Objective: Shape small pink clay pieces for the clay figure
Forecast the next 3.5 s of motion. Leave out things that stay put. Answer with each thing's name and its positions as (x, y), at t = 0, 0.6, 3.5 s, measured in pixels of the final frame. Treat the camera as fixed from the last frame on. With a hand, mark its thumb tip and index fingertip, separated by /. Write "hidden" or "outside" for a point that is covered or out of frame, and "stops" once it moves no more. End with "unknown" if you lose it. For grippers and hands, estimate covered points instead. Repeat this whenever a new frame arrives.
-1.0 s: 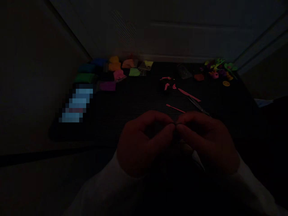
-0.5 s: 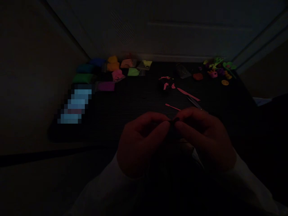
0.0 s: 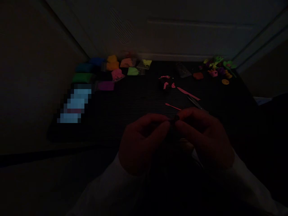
left hand: (170, 125)/(171, 122) (170, 125)/(168, 120) (170, 123)/(174, 116)

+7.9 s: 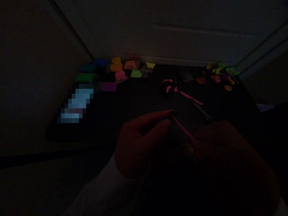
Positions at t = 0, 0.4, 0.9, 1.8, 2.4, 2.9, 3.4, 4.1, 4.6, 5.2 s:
small black clay piece: (173, 114) (170, 114) (168, 113) (180, 121) (180, 122) (177, 123) stops
thin pink sculpting tool: (190, 136) (193, 135) (205, 121) (182, 111) stops
left hand: (171, 121)/(173, 113) (173, 122)/(170, 115) (172, 119)/(166, 109) (182, 126)/(174, 120) (180, 123)/(178, 122) (175, 121)/(174, 121) (176, 121)/(177, 122) (177, 123)/(175, 122) stops
right hand: (192, 149)/(187, 167) (190, 141)/(207, 169) (200, 136)/(193, 129) (183, 127)/(180, 119) (184, 127)/(180, 124) (180, 128)/(179, 126) (180, 127)/(179, 126) stops

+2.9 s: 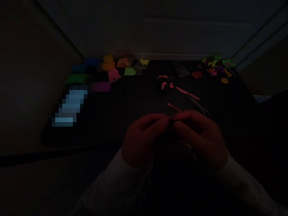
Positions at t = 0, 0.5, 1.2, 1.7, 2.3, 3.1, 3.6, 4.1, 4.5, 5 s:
left hand: (169, 118)/(168, 118) (170, 119)/(171, 119) (171, 120)/(169, 120) (171, 120)/(169, 121) (171, 121)/(169, 121) (172, 126)/(169, 122) (172, 127)/(169, 122) (171, 123)/(168, 121) (166, 121)/(166, 119) (166, 121)/(163, 119)

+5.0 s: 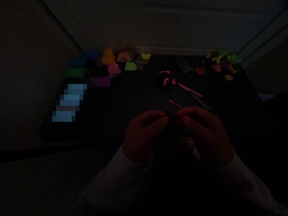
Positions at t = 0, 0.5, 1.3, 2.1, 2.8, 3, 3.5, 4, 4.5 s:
small black clay piece: (172, 118) (175, 119) (179, 75) (166, 78) (166, 79) (166, 78) (165, 87) hidden hidden
black and pink clay figure: (166, 79) (166, 79) (166, 79) (166, 79) (166, 79) (166, 79) (166, 79) (164, 73) (158, 69)
left hand: (169, 117)/(166, 115) (174, 122)/(169, 118) (159, 85)/(159, 86) (160, 89)/(162, 89) (160, 89)/(162, 88) (160, 88)/(162, 89) (163, 92)/(163, 89) (153, 100)/(148, 98) (153, 89)/(149, 88)
right hand: (181, 118)/(178, 115) (178, 120)/(178, 122) (181, 73)/(180, 77) (167, 77)/(167, 82) (167, 77)/(167, 81) (167, 77)/(167, 81) (168, 83)/(167, 89) (164, 79)/(167, 85) (160, 80)/(162, 81)

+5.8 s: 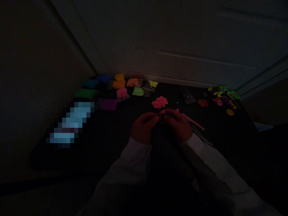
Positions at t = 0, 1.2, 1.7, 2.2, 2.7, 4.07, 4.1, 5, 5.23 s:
right hand: (164, 117)/(163, 110) (160, 119)/(161, 112) stops

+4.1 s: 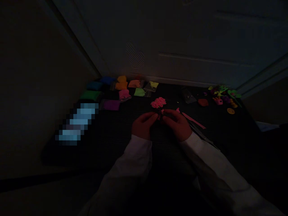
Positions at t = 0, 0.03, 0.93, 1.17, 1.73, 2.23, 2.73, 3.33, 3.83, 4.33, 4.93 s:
black and pink clay figure: (160, 110) (160, 111) (159, 111) (159, 111) (160, 110) (166, 104) (159, 109) (160, 108) (164, 110) (165, 112) (164, 112)
left hand: (158, 114)/(155, 113) (158, 114)/(155, 113) (158, 114)/(156, 114) (158, 114)/(155, 114) (156, 113)/(151, 113) (153, 113)/(151, 113) (157, 114)/(154, 112) (154, 114)/(152, 114) (134, 112)/(131, 111) (129, 111)/(130, 109) (150, 121)/(152, 119)
right hand: (162, 118)/(162, 111) (162, 118)/(162, 111) (161, 119)/(161, 111) (161, 119)/(161, 112) (162, 117)/(162, 111) (166, 112)/(167, 105) (160, 118)/(160, 111) (163, 116)/(163, 111) (166, 115)/(166, 114) (166, 118)/(166, 117) (190, 102)/(189, 100)

